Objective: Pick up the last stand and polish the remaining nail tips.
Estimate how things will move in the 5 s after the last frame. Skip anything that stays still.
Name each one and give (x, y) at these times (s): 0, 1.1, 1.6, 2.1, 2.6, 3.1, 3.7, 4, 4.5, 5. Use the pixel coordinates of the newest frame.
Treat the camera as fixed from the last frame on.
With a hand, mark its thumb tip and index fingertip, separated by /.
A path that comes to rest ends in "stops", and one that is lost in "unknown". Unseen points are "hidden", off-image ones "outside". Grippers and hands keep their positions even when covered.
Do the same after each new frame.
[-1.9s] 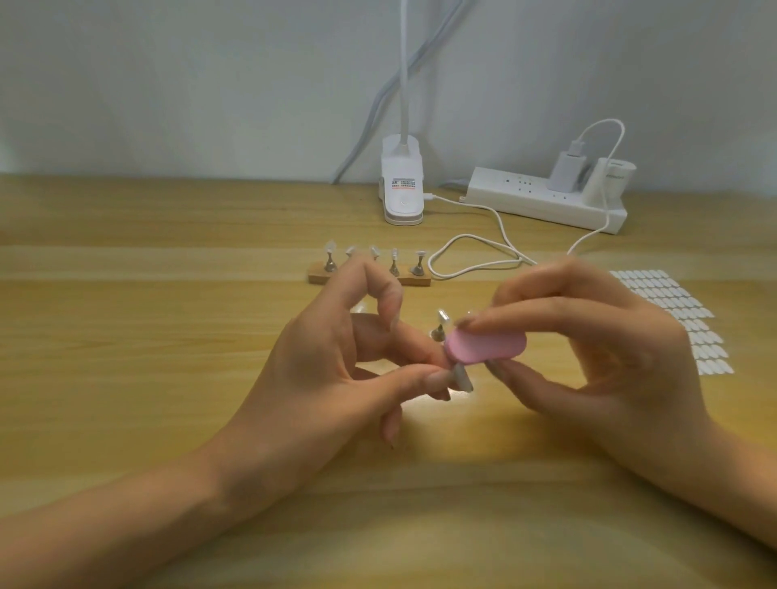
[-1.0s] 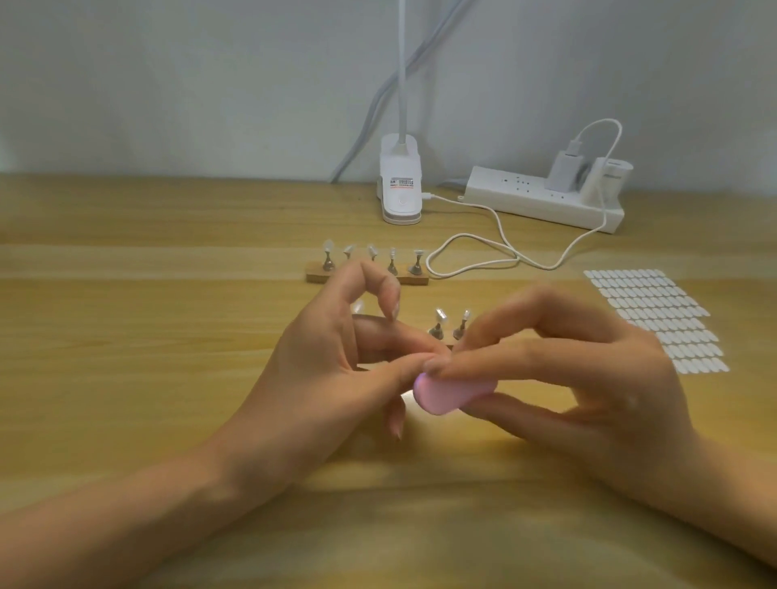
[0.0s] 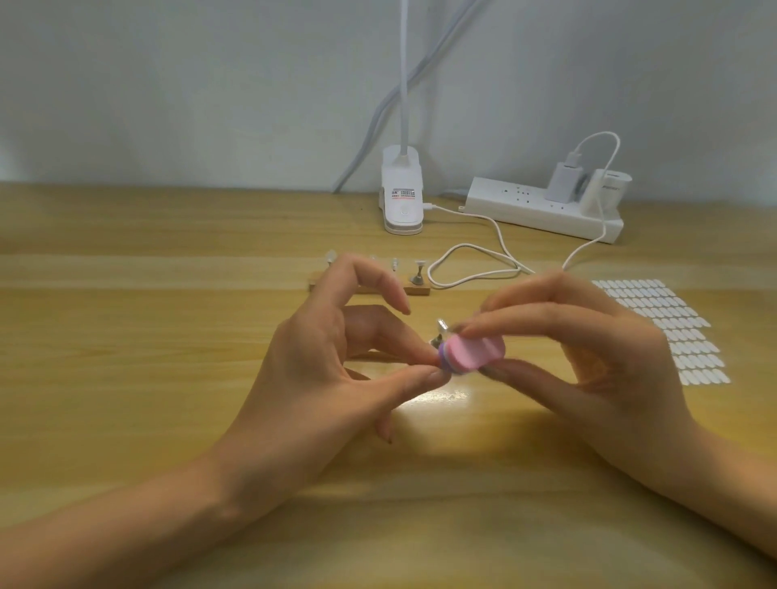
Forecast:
pink oval nail buffer: (472, 352) (480, 347) (469, 358) (472, 348) (474, 356) (456, 389) (464, 373) (466, 368) (477, 343) (464, 367)
small metal nail tip stand: (443, 367) (453, 373) (434, 377) (444, 373) (444, 380) hidden hidden hidden (455, 378) (453, 368)
left hand: (458, 366)/(408, 303) (463, 362)/(404, 319) (463, 362)/(401, 318) (456, 360)/(395, 322) (461, 362)/(401, 327) (457, 367)/(406, 331) (459, 367)/(408, 332) (470, 382)/(401, 335) (467, 369)/(395, 329) (459, 361)/(390, 322)
right hand: (482, 353)/(469, 316) (487, 351)/(479, 310) (475, 364)/(464, 329) (470, 370)/(459, 332) (477, 367)/(469, 322) (465, 375)/(452, 335) (471, 371)/(457, 329) (469, 369)/(454, 333) (474, 356)/(461, 326) (468, 358)/(462, 325)

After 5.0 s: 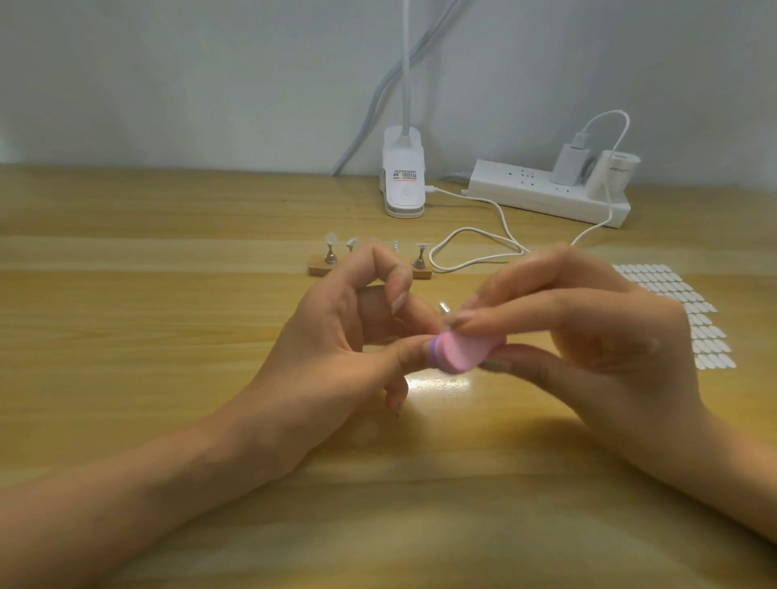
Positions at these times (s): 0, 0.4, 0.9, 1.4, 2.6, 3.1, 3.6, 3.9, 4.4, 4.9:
pink oval nail buffer: (466, 349) (488, 317) (483, 328) (483, 337) (493, 294) (486, 293) (500, 315) (495, 338) (463, 359) (466, 342)
small metal nail tip stand: (457, 344) (456, 335) (450, 335) (447, 336) (410, 315) (397, 321) stops
small metal nail tip stand: (444, 308) (444, 308) (444, 308) (444, 308) (444, 308) (433, 318) (455, 336) (441, 333) hidden hidden
left hand: (462, 342)/(390, 302) (459, 336)/(387, 301) (453, 337)/(389, 302) (451, 334)/(388, 299) (423, 324)/(418, 258) (439, 324)/(455, 243) (459, 331)/(461, 221) (450, 342)/(435, 226) (458, 345)/(435, 266) (459, 346)/(433, 276)
right hand: (471, 340)/(465, 305) (493, 325)/(485, 282) (484, 331)/(478, 296) (479, 337)/(473, 298) (500, 309)/(488, 271) (498, 302)/(480, 272) (508, 317)/(498, 279) (497, 338)/(486, 310) (478, 346)/(466, 312) (472, 344)/(462, 306)

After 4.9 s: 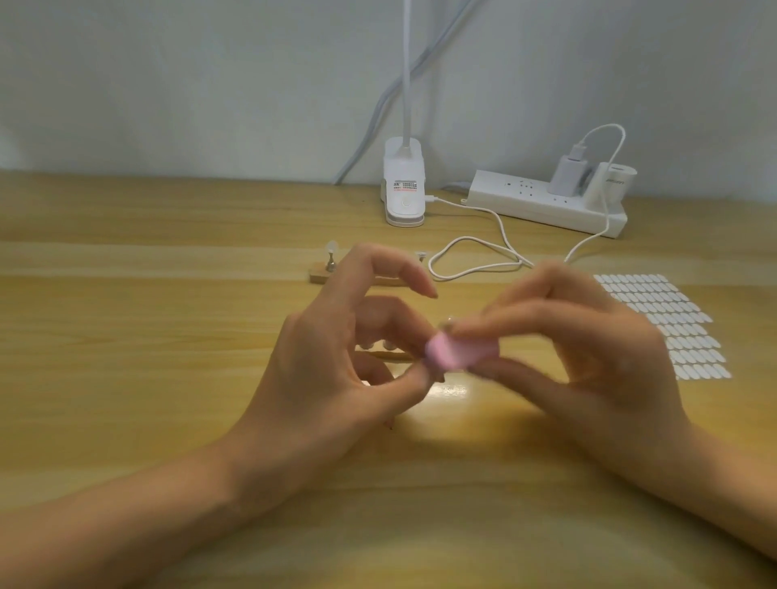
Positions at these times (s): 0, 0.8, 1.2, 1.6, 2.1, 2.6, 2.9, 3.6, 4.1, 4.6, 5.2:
pink oval nail buffer: (463, 351) (456, 374) (485, 341) (500, 315) (495, 316) (509, 316) (474, 371) (503, 327) (485, 352) (450, 419) (463, 376)
small metal nail tip stand: hidden hidden (448, 348) (451, 348) (453, 359) (456, 364) (451, 360) (437, 351) (448, 373) (455, 365) (462, 402)
left hand: (455, 355)/(430, 287) (457, 346)/(411, 284) (456, 351)/(404, 286) (447, 348)/(409, 290) (456, 365)/(414, 310) (459, 363)/(414, 315) (460, 361)/(412, 323) (451, 357)/(414, 301) (461, 376)/(420, 305) (460, 371)/(422, 304) (474, 387)/(430, 304)
right hand: (469, 354)/(459, 316) (467, 360)/(465, 325) (478, 356)/(478, 317) (498, 330)/(494, 291) (489, 340)/(490, 298) (494, 339)/(495, 296) (478, 359)/(476, 333) (504, 338)/(497, 296) (488, 356)/(480, 318) (468, 394)/(452, 360) (469, 374)/(460, 331)

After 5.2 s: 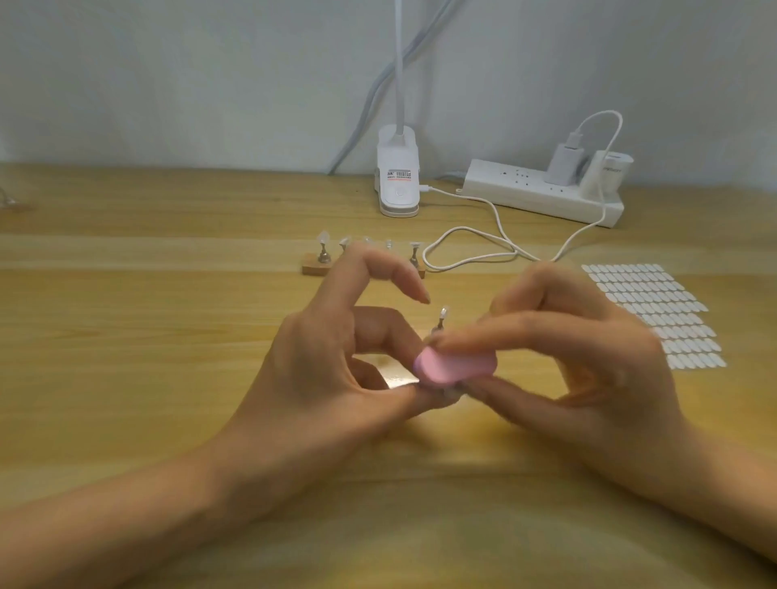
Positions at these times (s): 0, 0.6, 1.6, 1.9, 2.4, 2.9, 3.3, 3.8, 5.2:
pink oval nail buffer: (455, 366) (446, 398) (430, 430) (460, 366) (461, 359) (462, 366) (430, 452) (488, 303) (512, 285)
small metal nail tip stand: (452, 390) hidden (449, 361) hidden hidden hidden hidden (436, 296) (419, 311)
clear artificial nail tip: (444, 311) (444, 311) (444, 311) (444, 311) (444, 311) (444, 311) (444, 311) (444, 311) (460, 317)
left hand: (466, 377)/(421, 291) (455, 368)/(423, 288) (449, 365)/(423, 308) (460, 366)/(424, 309) (468, 369)/(423, 315) (462, 371)/(425, 315) (455, 388)/(433, 323) (442, 302)/(437, 214) (467, 324)/(467, 214)
right hand: (462, 363)/(453, 319) (456, 383)/(440, 349) (448, 397)/(428, 365) (455, 383)/(441, 342) (462, 377)/(449, 328) (460, 387)/(446, 340) (437, 437)/(418, 408) (497, 318)/(484, 275) (513, 294)/(503, 262)

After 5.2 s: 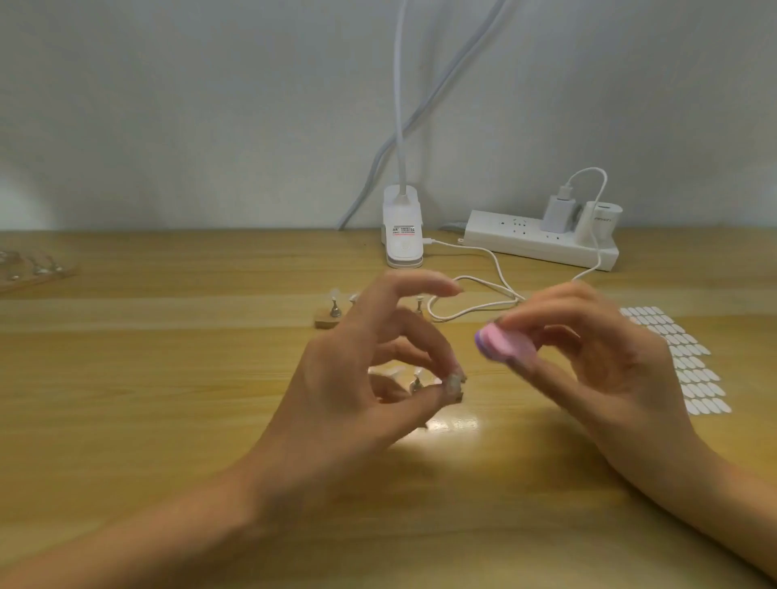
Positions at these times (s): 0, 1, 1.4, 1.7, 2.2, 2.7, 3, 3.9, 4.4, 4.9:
pink oval nail buffer: (505, 345) (445, 416) (456, 417) (439, 454) (452, 424) (441, 453) (450, 439) (509, 359) (493, 359) (493, 359)
small metal nail tip stand: (453, 386) (451, 405) (454, 404) (454, 403) (455, 402) (447, 406) (443, 407) (413, 341) (377, 318) (412, 351)
clear artificial nail tip: (455, 383) (456, 404) (459, 405) (460, 404) (460, 403) hidden hidden hidden (440, 322) (430, 318)
left hand: (465, 383)/(459, 285) (464, 415)/(429, 344) (464, 408)/(426, 346) (460, 405)/(417, 343) (456, 406)/(408, 351) (450, 408)/(394, 361) (467, 420)/(399, 367) (422, 360)/(375, 313) (384, 327)/(341, 289) (413, 367)/(385, 319)
right hand: (506, 354)/(496, 324) (469, 404)/(457, 371) (470, 402)/(459, 367) (469, 409)/(458, 372) (470, 400)/(463, 361) (471, 408)/(464, 369) (474, 401)/(470, 365) (511, 364)/(490, 345) (434, 322)/(444, 315) (425, 309)/(435, 314)

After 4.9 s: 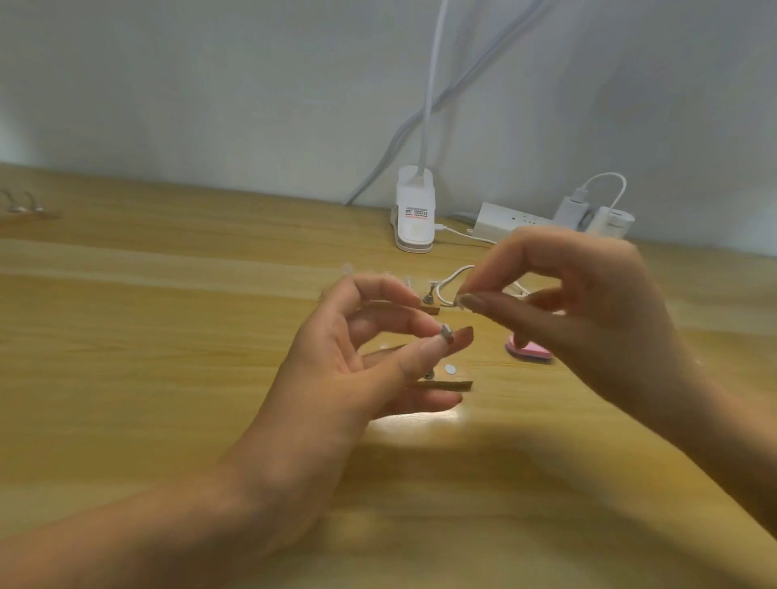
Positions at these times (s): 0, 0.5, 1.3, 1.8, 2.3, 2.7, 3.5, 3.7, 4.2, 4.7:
pink oval nail buffer: (529, 349) (529, 349) (529, 349) (529, 349) (529, 349) (529, 349) (529, 349) (529, 349) (532, 339) (484, 357)
small metal nail tip stand: (446, 333) (427, 331) (428, 321) (456, 333) (459, 344) (461, 352) (458, 355) (464, 360) (454, 375) (452, 376)
clear artificial nail tip: (460, 301) hidden hidden (469, 331) (467, 343) (466, 351) (462, 354) (470, 358) (457, 371) hidden
left hand: (454, 348)/(421, 297) (427, 351)/(412, 304) (429, 348)/(409, 298) (479, 349)/(423, 293) (459, 374)/(422, 306) (482, 368)/(435, 305) (455, 375)/(400, 317) (475, 378)/(416, 319) (473, 374)/(443, 307) (490, 379)/(445, 307)
right hand: (460, 291)/(468, 298) (467, 341)/(461, 342) (463, 325)/(455, 310) (473, 340)/(470, 294) (465, 356)/(462, 362) (498, 393)/(478, 308) (463, 375)/(466, 345) (458, 379)/(458, 338) (525, 346)/(506, 330) (470, 375)/(458, 344)

